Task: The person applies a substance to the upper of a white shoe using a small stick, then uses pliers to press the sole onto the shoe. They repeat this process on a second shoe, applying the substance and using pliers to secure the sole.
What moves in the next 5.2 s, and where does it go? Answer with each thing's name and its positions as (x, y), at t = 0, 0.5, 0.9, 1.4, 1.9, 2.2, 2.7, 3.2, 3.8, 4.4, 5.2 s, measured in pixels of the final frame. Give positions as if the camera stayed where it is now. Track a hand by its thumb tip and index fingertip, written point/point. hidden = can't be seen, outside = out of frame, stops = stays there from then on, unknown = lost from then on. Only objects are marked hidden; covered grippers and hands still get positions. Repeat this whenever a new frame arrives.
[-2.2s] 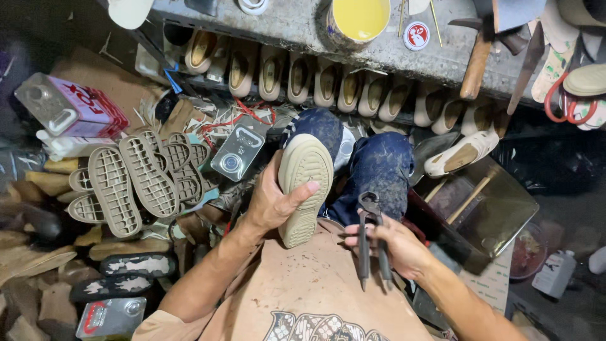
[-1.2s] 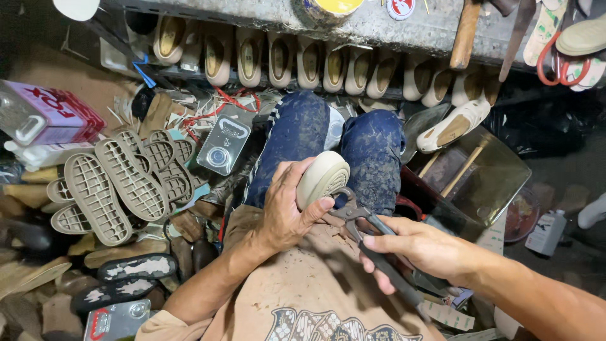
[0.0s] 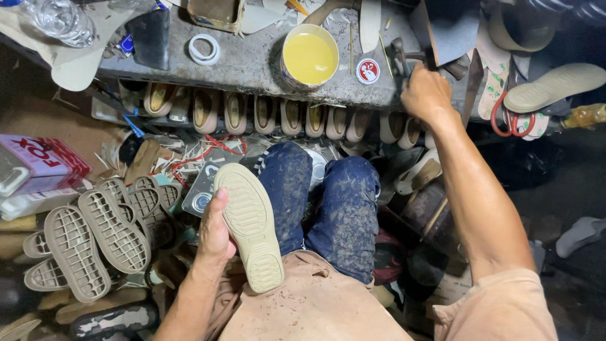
metal pincer pliers: (401, 63) (396, 76) stops
white shoe on wooden last: hidden hidden (306, 237) (304, 259) (289, 260) (288, 224) (254, 210) (293, 233) (480, 253) (475, 246) (483, 250)
beige rubber sole: (249, 224) (268, 217) (342, 239) (346, 256) (350, 281) (352, 297) (352, 297) (361, 290) (370, 282) (375, 291) (367, 264)
left hand: (221, 190)/(245, 185) (230, 182)/(257, 171) (326, 234)/(309, 208) (317, 287)/(315, 253) (266, 304)/(268, 240) (260, 240)/(257, 203) (226, 199)/(252, 195) (305, 258)/(294, 220) (342, 286)/(356, 238) (348, 282)/(338, 269) (355, 274)/(354, 267)
right hand: (410, 84)/(416, 79) (374, 111)/(388, 83) (325, 277)/(340, 230) (355, 292)/(363, 244) (350, 261)/(308, 247) (336, 239)/(335, 211) (345, 236)/(335, 217) (363, 281)/(323, 230) (480, 256)/(484, 258) (461, 242)/(480, 263) (366, 284)/(358, 257)

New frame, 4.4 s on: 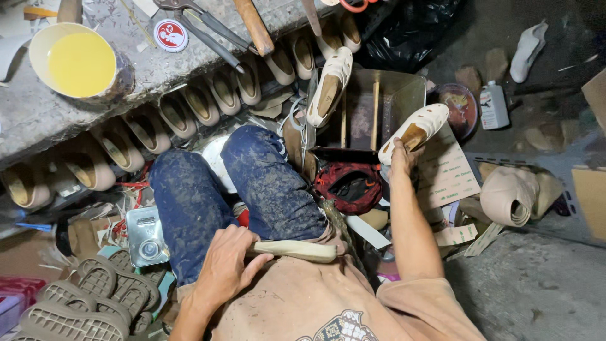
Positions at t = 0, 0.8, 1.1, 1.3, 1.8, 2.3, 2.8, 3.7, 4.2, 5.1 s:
white shoe on wooden last: (414, 133) (408, 137) (408, 137) (408, 137) (408, 137) (408, 137) (408, 137) (420, 161) (419, 150) (326, 171)
beige rubber sole: (292, 250) (254, 233) (237, 212) (174, 226) outside outside stops
white shoe on wooden last: (329, 87) (329, 87) (329, 87) (329, 87) (329, 87) (329, 86) (326, 107) (228, 192) (233, 188) (229, 193)
left hand: (270, 255)/(256, 248) (242, 256)/(238, 250) (225, 256)/(210, 223) (185, 252)/(173, 237) outside outside (70, 211)/(39, 195) (233, 217)/(209, 184) (238, 213)/(214, 181) (348, 204)/(306, 142)
right hand: (396, 139)/(425, 146) (285, 247)/(268, 226) (264, 224)/(251, 209) (234, 240)/(220, 214) (280, 170)/(274, 153) (325, 103)/(350, 94) (319, 118)/(338, 102) (420, 149)/(439, 156) (415, 140)/(437, 131) (335, 219)/(330, 175)

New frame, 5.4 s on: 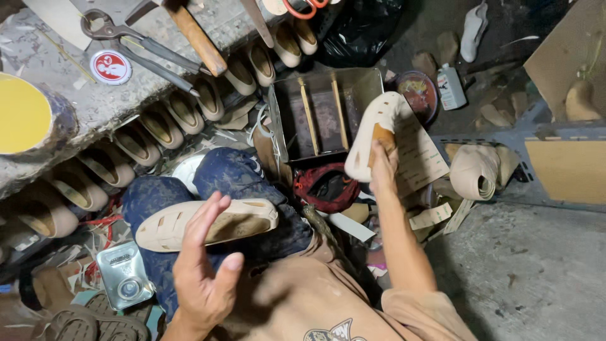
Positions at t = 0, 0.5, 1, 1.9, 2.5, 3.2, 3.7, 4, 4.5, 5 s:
white shoe on wooden last: (208, 224) (208, 224) (208, 224) (208, 224) (183, 233) (205, 223) stops
beige rubber sole: outside outside outside (70, 327) outside outside outside outside outside outside
flat steel knife: (258, 23) (258, 23) (258, 23) (258, 23) (258, 23) outside (269, 11) (242, 195) (147, 317) (132, 333)
left hand: (235, 256)/(216, 206) (156, 264)/(143, 242) (142, 265)/(125, 244) (54, 333)/(60, 236) outside/(76, 254) outside/(52, 260) (22, 318)/(68, 242) (61, 324)/(104, 247) outside/(118, 281) outside/(120, 290)
right hand: (375, 142)/(380, 141) (375, 132)/(398, 129) (339, 57)/(349, 40) (214, 324)/(210, 300) (214, 252)/(184, 219) (241, 1)/outside (276, 10)/(274, 11) (248, 203)/(242, 164) (193, 320)/(166, 302) (184, 327)/(155, 313)

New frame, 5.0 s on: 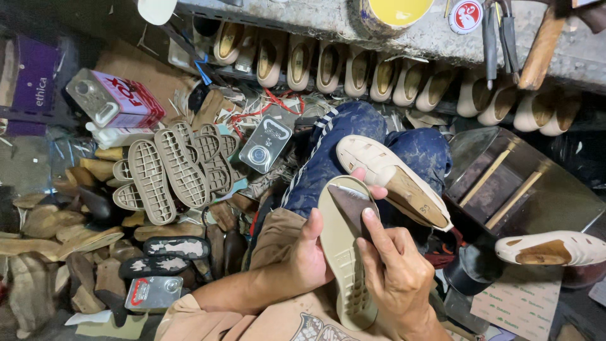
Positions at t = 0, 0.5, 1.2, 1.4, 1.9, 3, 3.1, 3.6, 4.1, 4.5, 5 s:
white shoe on wooden last: (395, 182) (395, 182) (395, 182) (395, 182) (395, 182) (395, 182) (395, 182) (391, 182) (339, 176) (340, 183) (340, 191)
beige rubber sole: (347, 252) (344, 252) (353, 264) (354, 265) (346, 185) (322, 160) (313, 161) (313, 158) (319, 183) (334, 215) (338, 227)
flat steel knife: (354, 210) (350, 209) (361, 166) (354, 157) outside outside outside stops
left hand: (315, 211)/(361, 174) (312, 214)/(357, 175) (344, 211)/(360, 189) (354, 212)/(382, 206) (323, 118)/(371, 101) (294, 110)/(333, 86) (285, 115)/(320, 89) (271, 149)/(304, 95) (329, 191)/(326, 108) (340, 204)/(327, 118) (340, 199)/(328, 126)
right hand: (365, 239)/(370, 213) (361, 238)/(366, 213) (378, 190)/(424, 167) (395, 191)/(421, 164) (589, 111)/outside (604, 43)/outside (511, 113)/(528, 85) (392, 221)/(412, 177) (344, 221)/(369, 180) (345, 227)/(371, 186) (354, 240)/(370, 194)

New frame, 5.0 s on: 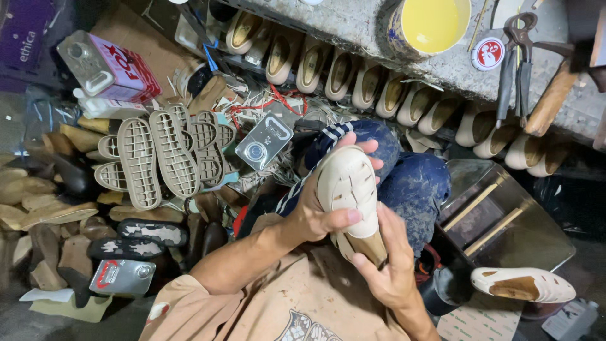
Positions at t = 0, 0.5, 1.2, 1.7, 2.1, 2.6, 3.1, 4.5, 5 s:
white shoe on wooden last: (350, 204) (374, 206) hidden hidden hidden hidden hidden hidden hidden
beige rubber sole: (337, 237) (356, 249) (374, 176) (376, 173) (378, 173) (379, 173) (377, 173) (382, 179) (383, 178)
left hand: (357, 215)/(352, 137) (374, 223)/(388, 144) (394, 181)/(439, 181) (387, 168)/(440, 177) (393, 172)/(442, 176) (394, 173)/(442, 178) (394, 173)/(439, 178) (407, 181)/(440, 168) (408, 180)/(440, 167)
right hand: (356, 254)/(378, 210) (382, 276)/(401, 206) (518, 98)/(525, 90) (513, 42)/(509, 39) (527, 91)/(536, 83) (515, 68)/(528, 55) (502, 37)/(508, 48) (438, 193)/(437, 192) (430, 185)/(431, 185)

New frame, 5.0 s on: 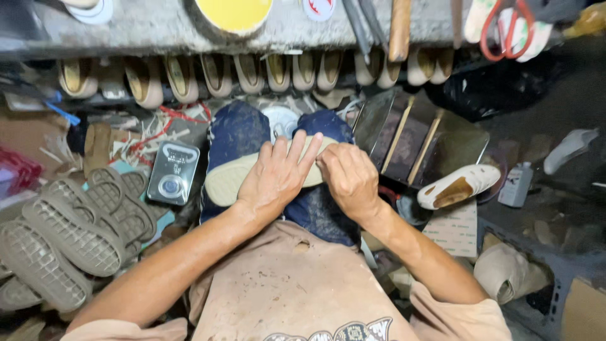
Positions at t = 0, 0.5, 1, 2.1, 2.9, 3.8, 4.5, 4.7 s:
beige rubber sole: (275, 170) (278, 171) (281, 170) (280, 169) (304, 149) (323, 160) (314, 154) (319, 158)
wooden-handled hammer: (400, 28) outside (450, 90) (390, 203) (435, 10) (419, 22) stops
left hand: (299, 161)/(320, 136) (294, 159)/(321, 136) (296, 158)/(322, 135) (295, 159)/(324, 136) (303, 190)/(279, 113) (275, 188)/(316, 206) (298, 173)/(277, 135) (305, 175)/(270, 126)
right hand: (319, 158)/(322, 156) (390, 3)/outside (433, 98)/(459, 71) (377, 201)/(360, 206) (423, 24)/outside (287, 184)/(313, 124) (322, 149)/(294, 128) (329, 150)/(299, 114)

